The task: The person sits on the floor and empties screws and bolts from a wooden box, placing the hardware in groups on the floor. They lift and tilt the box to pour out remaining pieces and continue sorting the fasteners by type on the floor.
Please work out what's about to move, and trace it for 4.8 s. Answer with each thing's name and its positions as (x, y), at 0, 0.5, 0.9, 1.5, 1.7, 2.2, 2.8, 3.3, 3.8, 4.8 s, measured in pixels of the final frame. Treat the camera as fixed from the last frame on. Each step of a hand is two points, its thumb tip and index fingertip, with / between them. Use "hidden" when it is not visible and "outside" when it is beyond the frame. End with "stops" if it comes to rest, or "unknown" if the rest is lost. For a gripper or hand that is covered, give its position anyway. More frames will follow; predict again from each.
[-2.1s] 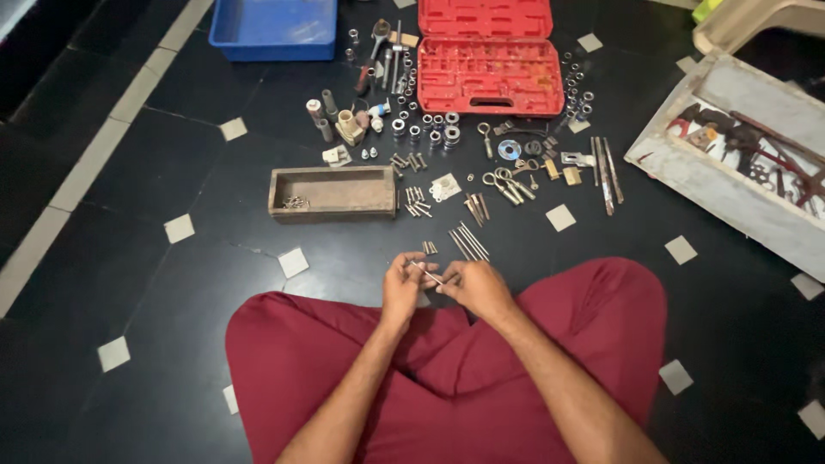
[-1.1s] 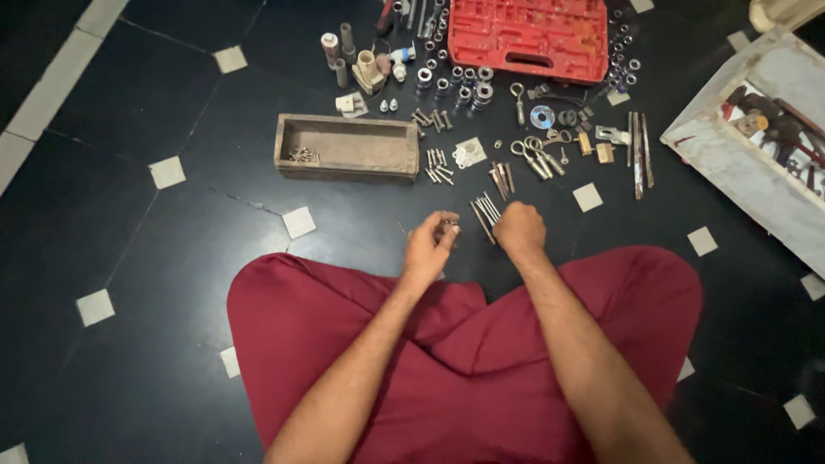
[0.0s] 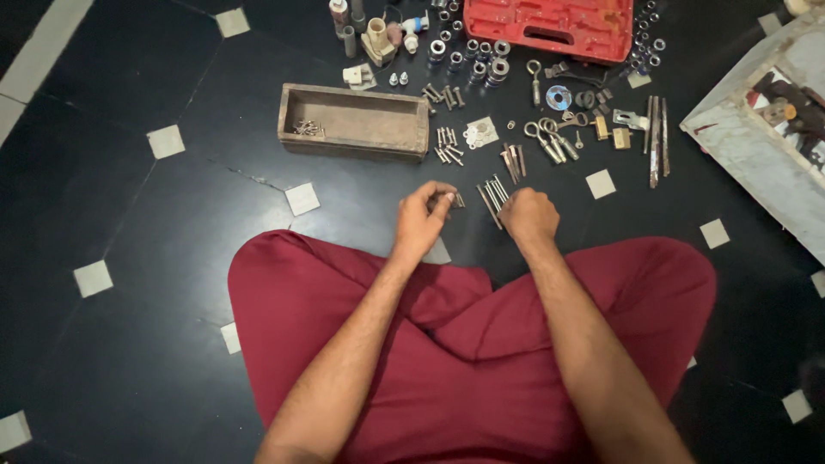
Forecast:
wooden box: (353, 121) (353, 121) (353, 121) (346, 120) (354, 121) (351, 118) (352, 118) (371, 100) (385, 98) (393, 85)
left hand: (448, 196)/(453, 190) (448, 193)/(452, 188) (429, 180)/(430, 174) (272, 128)/(269, 119) (282, 129)/(270, 121) (291, 125)/(282, 119) (283, 128)/(279, 113) (302, 128)/(297, 115) (323, 145)/(312, 132) (337, 144)/(321, 136)
right hand: (509, 205)/(511, 205) (502, 207)/(506, 204) (501, 208)/(504, 205) (387, 169)/(389, 157) (371, 143)/(372, 132) (421, 145)/(435, 136) (411, 148)/(425, 144) (431, 115)/(441, 100) (449, 98)/(457, 79) (454, 88)/(462, 63)

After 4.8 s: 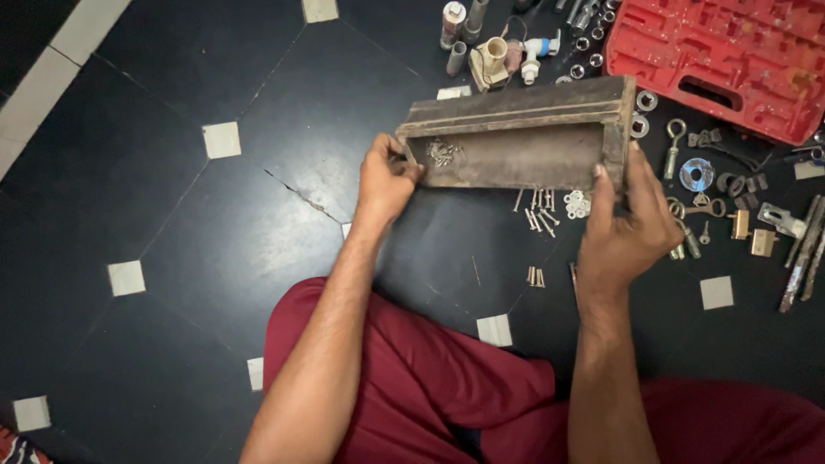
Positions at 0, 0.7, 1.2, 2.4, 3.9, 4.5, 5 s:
wooden box: (518, 137) (525, 142) (536, 145) (508, 119) (491, 127) stops
bunch of small screws: (445, 153) (445, 153) (445, 153) (445, 153) hidden (453, 217) (455, 214)
left hand: (419, 167)/(403, 155) (419, 134)/(419, 128) (475, 189)/(464, 135) (472, 147)/(449, 110) (464, 135)/(438, 112) stops
right hand: (606, 169)/(634, 145) (616, 164)/(643, 131) (624, 144)/(646, 111) (472, 207)/(468, 188) (466, 211)/(459, 208) (467, 213)/(461, 208) (466, 221)/(462, 208)

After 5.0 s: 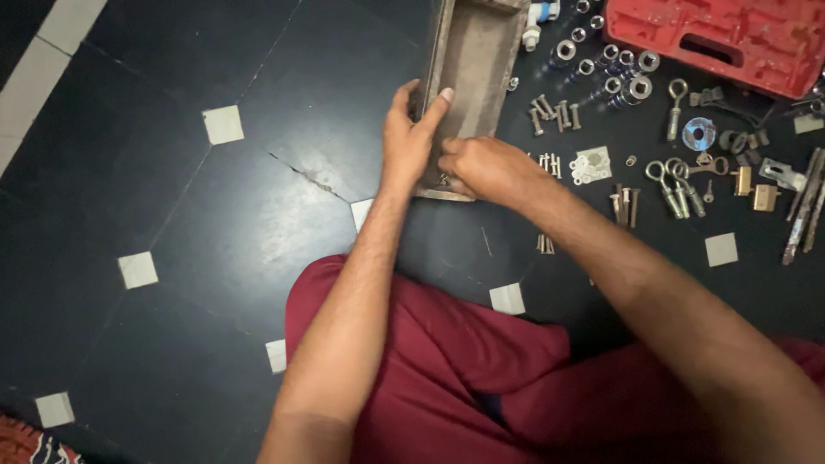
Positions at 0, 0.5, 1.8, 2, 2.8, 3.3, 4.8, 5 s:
wooden box: (472, 88) (467, 89) (445, 84) (451, 86) (458, 80) (456, 85) (444, 83) (450, 82)
bunch of small screws: (446, 177) (455, 165) (485, 187) stops
left hand: (446, 95)/(422, 81) (442, 94)/(420, 82) (424, 78)/(403, 72) (428, 82)/(407, 73) (434, 83)/(407, 69) (433, 81)/(407, 71) (424, 73)/(397, 63) (427, 76)/(401, 61)
right hand: (457, 184)/(452, 172) (457, 176)/(451, 156) (520, 162)/(516, 148) (486, 168)/(481, 152) (432, 172)/(434, 151) (432, 166)/(427, 150) (492, 140)/(487, 125) (444, 154)/(439, 137)

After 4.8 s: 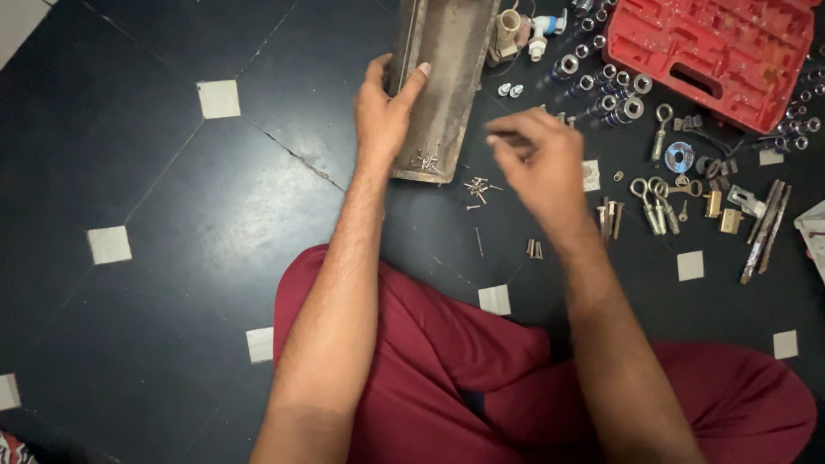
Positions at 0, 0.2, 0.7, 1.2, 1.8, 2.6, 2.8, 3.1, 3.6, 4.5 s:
wooden box: (442, 80) (449, 79) (456, 68) (458, 66) (462, 69) (461, 70) (461, 72) (459, 72) (446, 74) (444, 74)
right hand: (493, 141)/(489, 126) (442, 151)/(437, 134) (431, 155)/(435, 150) (434, 148)/(433, 149) (431, 146)/(430, 149) (433, 145)/(432, 148) (433, 145)/(432, 148) (437, 151)/(434, 149) (492, 177)/(491, 171) (498, 192)/(493, 180)

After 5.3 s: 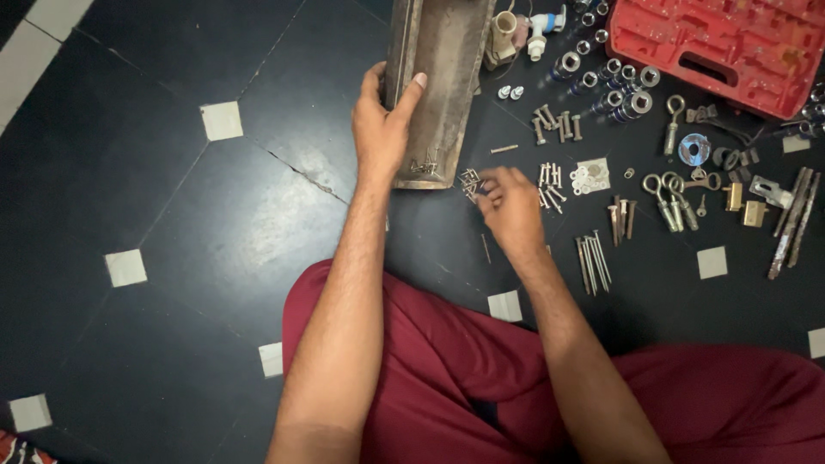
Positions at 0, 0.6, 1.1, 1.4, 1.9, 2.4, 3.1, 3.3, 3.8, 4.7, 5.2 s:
wooden box: (437, 85) (439, 84) (438, 86) (435, 85) (437, 88) (437, 87) (436, 87) (438, 89) (451, 88) (455, 92) (456, 93)
short metal pin: (504, 148) (508, 178) (510, 192) hidden hidden hidden hidden hidden (521, 190) stops
left hand: (419, 79)/(391, 65) (423, 78)/(390, 62) (422, 78)/(391, 62) (419, 77)/(387, 61) (421, 77)/(390, 60) (422, 78)/(389, 62) (418, 80)/(393, 65) (422, 83)/(393, 65) (435, 82)/(404, 59) stops
right hand: (479, 199)/(482, 176) (502, 147)/(495, 121) (513, 190)/(501, 175) (542, 196)/(513, 170) (542, 189)/(513, 159) (539, 187)/(513, 158) (513, 163)/(512, 141) (462, 178)/(451, 162) (432, 170)/(439, 161) (444, 161)/(440, 161) (445, 165)/(441, 164)

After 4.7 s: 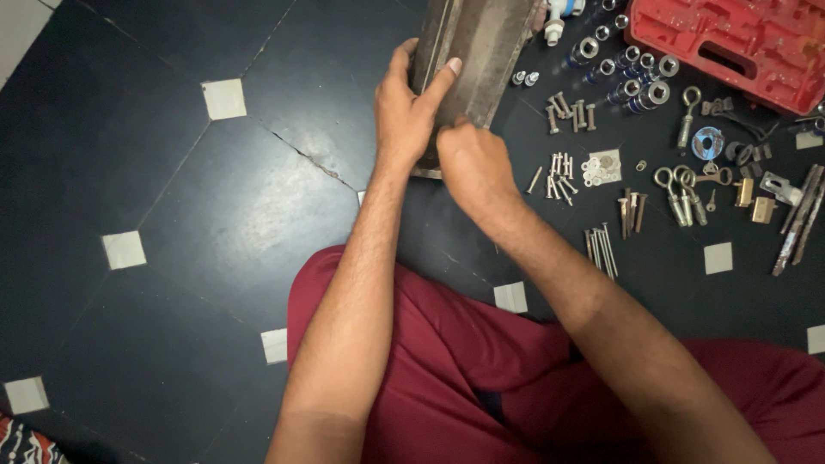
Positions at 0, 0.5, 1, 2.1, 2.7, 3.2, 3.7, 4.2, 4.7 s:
right hand: (456, 146)/(452, 145) (457, 149)/(453, 149) (448, 157)/(451, 146) (492, 181)/(491, 176) (501, 173)/(496, 168) (477, 165)/(473, 150) (460, 160)/(454, 150) (452, 153)/(446, 152) (452, 151)/(445, 154)

